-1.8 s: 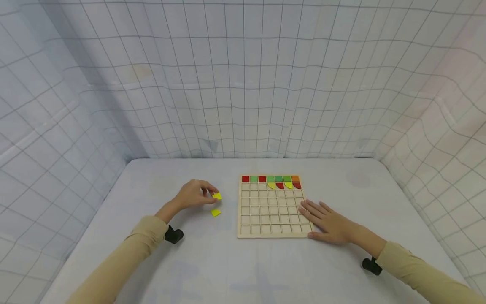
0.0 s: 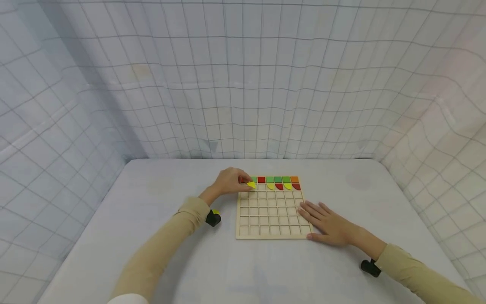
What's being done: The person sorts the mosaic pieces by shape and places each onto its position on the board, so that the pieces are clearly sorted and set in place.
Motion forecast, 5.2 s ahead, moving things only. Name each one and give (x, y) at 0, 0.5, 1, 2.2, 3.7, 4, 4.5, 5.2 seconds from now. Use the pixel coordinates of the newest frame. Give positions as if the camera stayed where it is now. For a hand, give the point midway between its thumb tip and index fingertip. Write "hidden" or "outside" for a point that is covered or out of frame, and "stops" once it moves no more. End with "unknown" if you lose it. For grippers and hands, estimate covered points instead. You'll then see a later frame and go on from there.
yellow quarter-circle mosaic piece: (251, 185) (258, 186) (261, 187) stops
left hand: (244, 185) (251, 186) (253, 187) (255, 186) (221, 191) (214, 198) (206, 210) (211, 214)

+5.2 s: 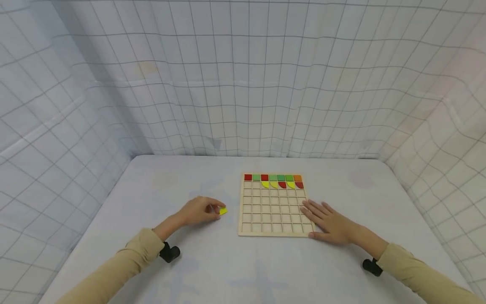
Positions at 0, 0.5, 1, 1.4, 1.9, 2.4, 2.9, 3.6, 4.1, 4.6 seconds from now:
yellow quarter-circle mosaic piece: (222, 211) (224, 211) (224, 212) (224, 210) (229, 200) (239, 190) (247, 185) (254, 182) stops
left hand: (214, 211) (216, 211) (218, 213) (218, 211) (223, 201) (233, 191) (240, 186) (249, 184) stops

